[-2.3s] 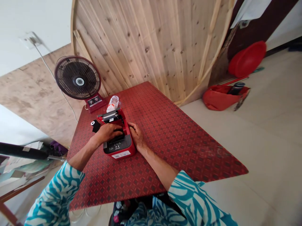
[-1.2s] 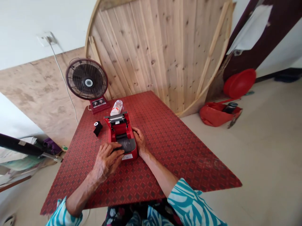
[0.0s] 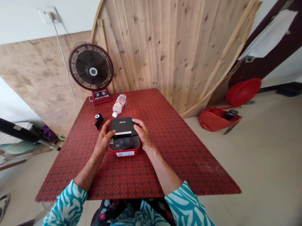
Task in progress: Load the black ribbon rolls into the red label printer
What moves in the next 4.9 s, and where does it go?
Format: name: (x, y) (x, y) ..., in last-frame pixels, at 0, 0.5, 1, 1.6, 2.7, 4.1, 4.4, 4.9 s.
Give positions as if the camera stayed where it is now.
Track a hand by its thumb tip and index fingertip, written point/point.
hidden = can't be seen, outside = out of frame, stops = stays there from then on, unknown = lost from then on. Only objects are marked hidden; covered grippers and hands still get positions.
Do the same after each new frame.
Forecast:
black ribbon roll: hidden hidden hidden hidden (124, 134) (91, 110) (106, 115) (106, 115)
left hand: (116, 129)/(111, 120) (115, 130)/(111, 121) (120, 147)/(115, 128) (111, 141)/(112, 124) (119, 133)/(124, 130) (94, 109)/(92, 107) (108, 114)/(107, 111) (97, 119)/(97, 114)

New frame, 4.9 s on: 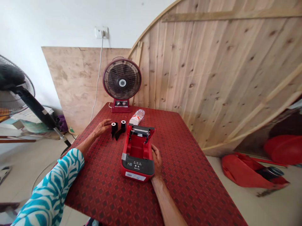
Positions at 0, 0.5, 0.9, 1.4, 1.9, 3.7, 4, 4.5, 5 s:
red label printer: (138, 156) (137, 155) (135, 152) (134, 152) (134, 152) (138, 156) stops
black ribbon roll: (114, 127) (110, 129) (138, 148) (138, 147) (142, 154) (135, 155) hidden hidden hidden
left hand: (112, 125)/(113, 120) (111, 129)/(110, 128) (135, 151)/(137, 144) (136, 150)/(137, 150) (135, 153)/(136, 149) (132, 178)/(142, 176) (132, 182)/(141, 179) (126, 145)/(125, 135) (125, 148)/(127, 137)
right hand: (152, 150)/(149, 145) (151, 149)/(148, 144) (151, 148)/(147, 142) (150, 148)/(147, 141) (151, 148)/(147, 142) (157, 137)/(148, 137) (151, 148)/(147, 147) (151, 148)/(149, 143) (153, 150)/(152, 142)

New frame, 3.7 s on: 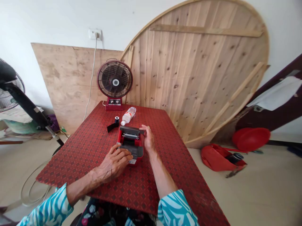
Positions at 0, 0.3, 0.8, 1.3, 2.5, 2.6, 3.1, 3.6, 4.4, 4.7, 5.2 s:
black ribbon roll: (129, 142) hidden hidden hidden (130, 140) (130, 140) (129, 138) (130, 140) (104, 125) (105, 122) (109, 122)
left hand: (127, 161)/(134, 158) (126, 163)/(134, 161) (121, 136)/(119, 128) (120, 138)/(121, 130) (118, 145)/(122, 131) (119, 144)/(123, 131) (129, 136)/(133, 137) (129, 142)/(133, 141) (106, 127)/(105, 121) (106, 122)/(105, 120) (110, 120)/(111, 117)
right hand: (147, 128)/(139, 129) (142, 138)/(139, 137) (141, 138)/(140, 134) (144, 139)/(142, 133) (143, 140)/(139, 136) (143, 140)/(139, 136) (143, 139)/(139, 135) (142, 139)/(139, 134) (143, 140)/(140, 135) stops

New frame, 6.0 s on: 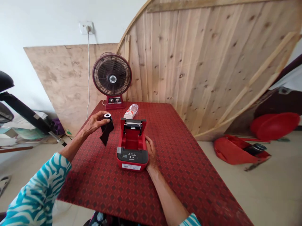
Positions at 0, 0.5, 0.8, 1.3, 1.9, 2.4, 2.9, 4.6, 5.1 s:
black ribbon roll: (108, 120) (134, 140) (132, 141) (134, 145) (134, 142) (132, 142) (132, 146) hidden (131, 146)
left hand: (110, 121)/(110, 116) (135, 144)/(135, 137) (132, 144)/(133, 141) (135, 143)/(137, 141) (132, 156)/(136, 155) (131, 158)/(135, 156) (130, 164)/(135, 161) (119, 150)/(121, 133) (120, 151)/(121, 132)
right hand: (146, 141)/(143, 136) (146, 141)/(142, 135) (146, 140)/(142, 134) (146, 141)/(142, 135) (146, 141)/(143, 136) (148, 125)/(142, 122) unknown

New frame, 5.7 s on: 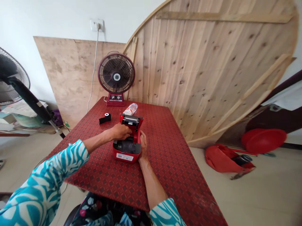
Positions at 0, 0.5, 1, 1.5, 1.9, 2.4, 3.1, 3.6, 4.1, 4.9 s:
black ribbon roll: (128, 138) (129, 137) (106, 115) (117, 119) stops
black ribbon roll: (108, 117) (108, 117) hidden hidden hidden (108, 118) (119, 130) (127, 135) (129, 137) (129, 137)
left hand: (129, 137)/(131, 138) (128, 139)/(132, 137) (108, 119)/(111, 113) (117, 120)/(119, 116) (112, 114)/(113, 110) (109, 120)/(110, 116) (118, 132)/(122, 129) (128, 139)/(131, 136) (127, 137)/(129, 134) (125, 150)/(127, 150)

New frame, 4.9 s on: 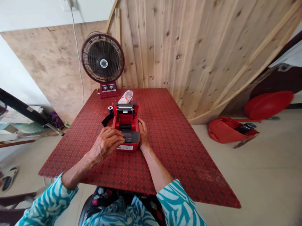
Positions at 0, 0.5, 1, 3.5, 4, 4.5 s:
left hand: (123, 141)/(125, 141) (122, 146)/(126, 143) (120, 148)/(125, 143) (113, 133)/(113, 119) (113, 133)/(114, 118) (125, 124)/(129, 124)
right hand: (140, 123)/(136, 118) (142, 115)/(139, 111) (138, 120)/(136, 121) unknown

